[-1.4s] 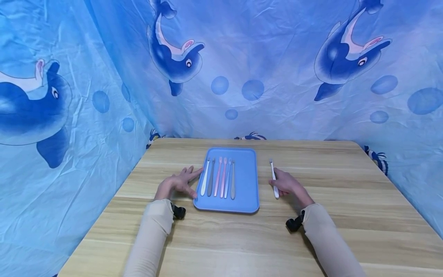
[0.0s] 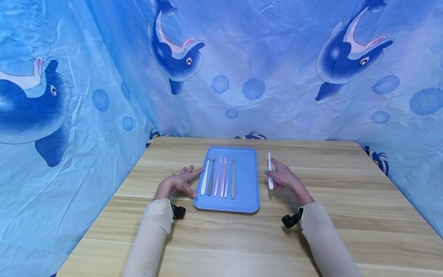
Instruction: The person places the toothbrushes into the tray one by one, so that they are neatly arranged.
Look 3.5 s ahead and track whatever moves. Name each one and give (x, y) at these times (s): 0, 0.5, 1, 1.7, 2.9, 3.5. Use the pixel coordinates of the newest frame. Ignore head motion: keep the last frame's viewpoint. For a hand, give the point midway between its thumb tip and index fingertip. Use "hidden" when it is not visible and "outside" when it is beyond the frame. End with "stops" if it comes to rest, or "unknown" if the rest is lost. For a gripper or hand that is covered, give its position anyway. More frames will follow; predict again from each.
white toothbrush: (270, 170) (269, 169) (262, 169) (252, 172) (242, 176) (241, 177)
right hand: (264, 165) (262, 166) (256, 164) (246, 166) (235, 169) (234, 171)

